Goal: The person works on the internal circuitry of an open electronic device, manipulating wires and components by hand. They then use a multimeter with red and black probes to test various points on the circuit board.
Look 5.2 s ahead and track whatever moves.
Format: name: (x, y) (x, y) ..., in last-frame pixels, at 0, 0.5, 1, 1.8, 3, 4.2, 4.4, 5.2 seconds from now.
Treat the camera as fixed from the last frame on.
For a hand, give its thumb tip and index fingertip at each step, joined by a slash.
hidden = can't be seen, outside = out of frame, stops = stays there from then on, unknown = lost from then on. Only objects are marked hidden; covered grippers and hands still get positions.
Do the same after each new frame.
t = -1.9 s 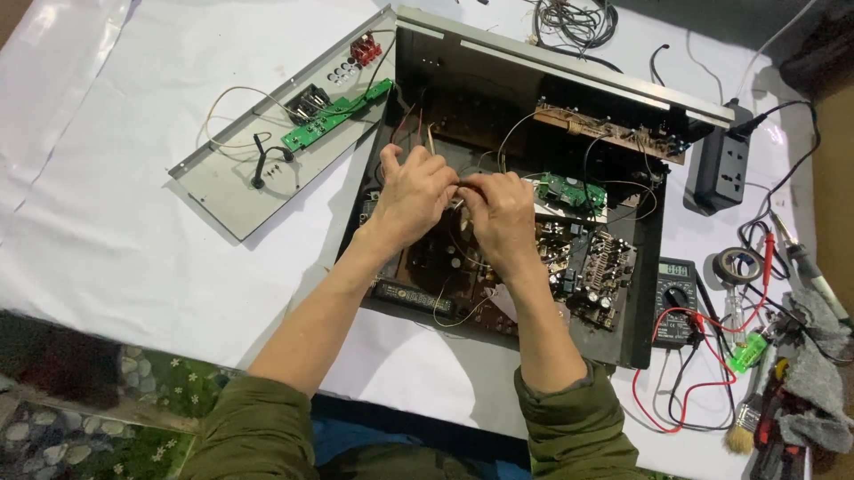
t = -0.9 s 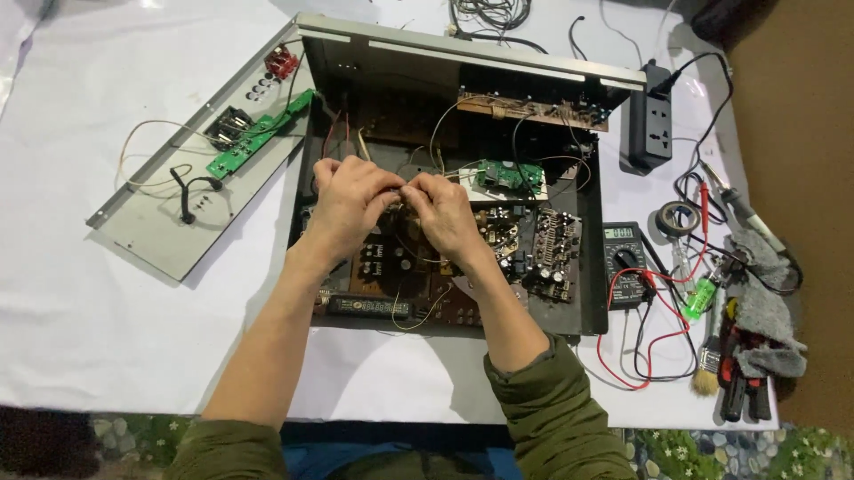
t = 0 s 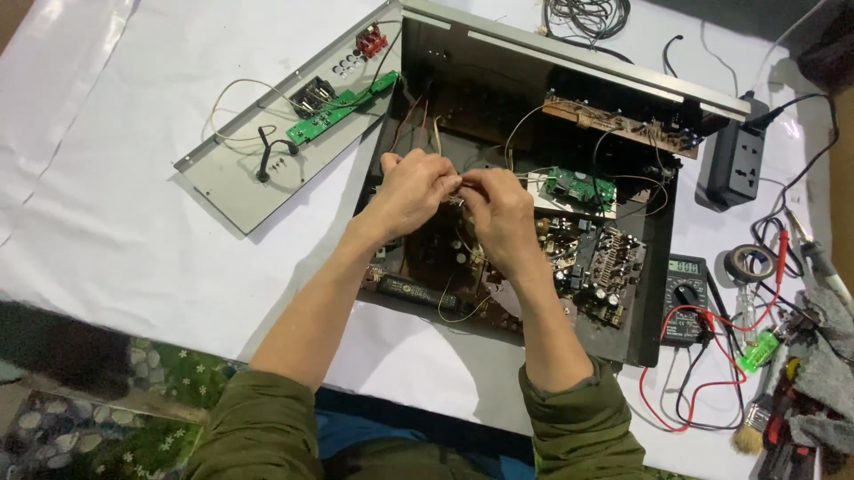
thin dark wire: (460, 181) (459, 193) (455, 197) (441, 172) (446, 182) (436, 184) stops
left hand: (459, 181)/(451, 192) (457, 192)/(448, 197) (447, 201)/(445, 197) (396, 165)/(408, 157) (409, 180)/(410, 176) (394, 178)/(395, 171) (390, 187)/(392, 181) (398, 181)/(397, 171)
right hand: (461, 189)/(461, 183) (461, 197)/(461, 198) (462, 205)/(467, 206) (487, 185)/(482, 184) (488, 181)/(487, 176) (473, 197)/(467, 192) (472, 196)/(466, 191) (480, 199)/(470, 194)

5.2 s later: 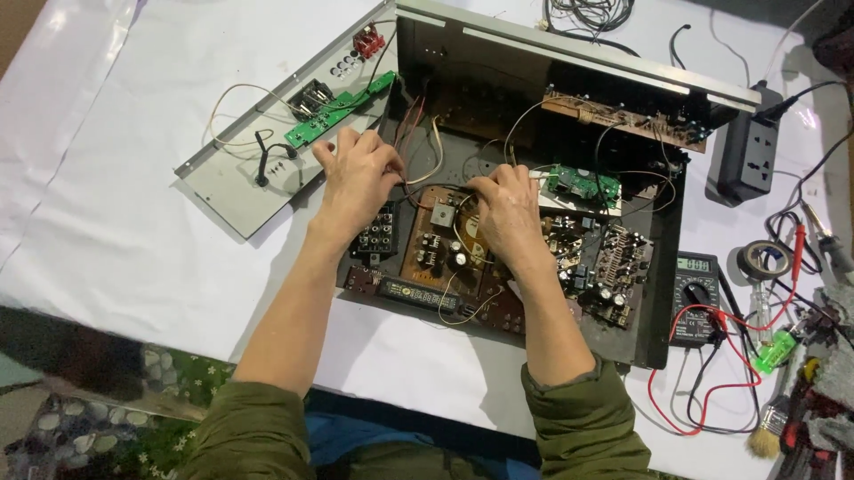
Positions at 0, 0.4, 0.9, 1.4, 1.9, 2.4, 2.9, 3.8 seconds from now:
thin dark wire: (436, 185) (460, 187) (481, 193) (465, 184) (470, 185) (443, 188) stops
left hand: (398, 183)/(395, 173) (438, 196)/(433, 186) (457, 188)/(455, 180) (456, 187)/(455, 182) (454, 174)/(460, 167) (289, 226)/(286, 212) (327, 308)/(330, 307) (468, 465)/outside
right hand: (481, 200)/(471, 195) (523, 174)/(511, 170) (502, 209)/(501, 203) (484, 199)/(473, 189) (514, 186)/(502, 181) (598, 329)/(578, 342) (546, 390)/(541, 420) (471, 465)/outside

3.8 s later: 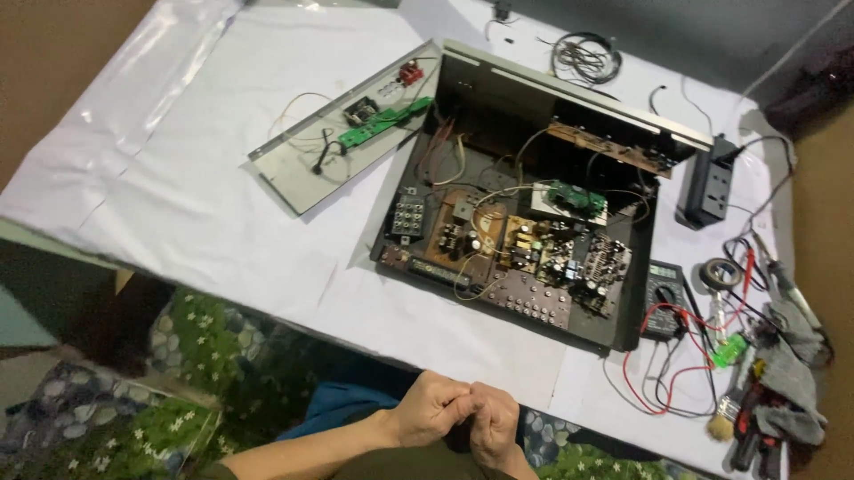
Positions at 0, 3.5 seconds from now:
right hand: (480, 399)/(469, 421) (450, 394)/(454, 420)

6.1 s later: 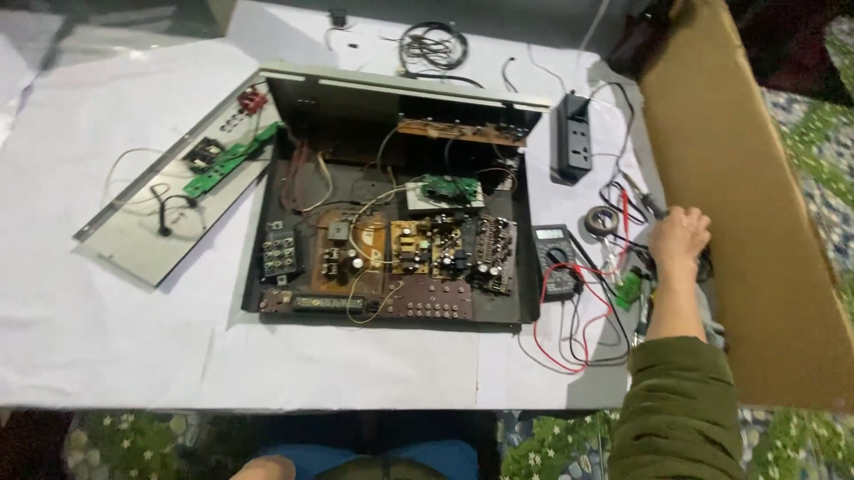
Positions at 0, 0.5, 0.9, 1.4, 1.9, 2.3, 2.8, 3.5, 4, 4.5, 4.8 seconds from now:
soldering iron with pale handle: (654, 209) (685, 189) (573, 231) (555, 220) (553, 248) (527, 264) (529, 279) (533, 268) (523, 247) stops
right hand: (662, 220)/(673, 215) (693, 208)/(702, 198) (590, 221)/(588, 214) (582, 227)/(582, 214) (550, 250)/(558, 247) (524, 264)/(543, 270) (524, 274)/(548, 272) (526, 260)/(545, 261) (516, 240)/(535, 238) (515, 246)/(524, 243) (512, 246)/(524, 244)

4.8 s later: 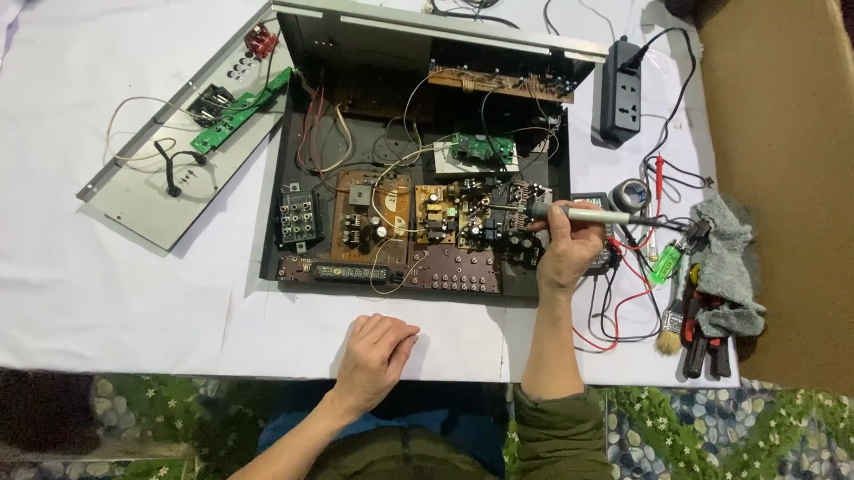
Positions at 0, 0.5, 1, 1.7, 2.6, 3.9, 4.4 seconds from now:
soldering iron with pale handle: (567, 213) (562, 188) (533, 177) (619, 186) (675, 195) (623, 196) (606, 198)
right hand: (556, 206)/(570, 204) (557, 176)/(559, 179) (519, 164)/(522, 170) (610, 173)/(612, 173) (672, 179)/(671, 186) (618, 178)/(613, 186) (603, 182)/(599, 188)

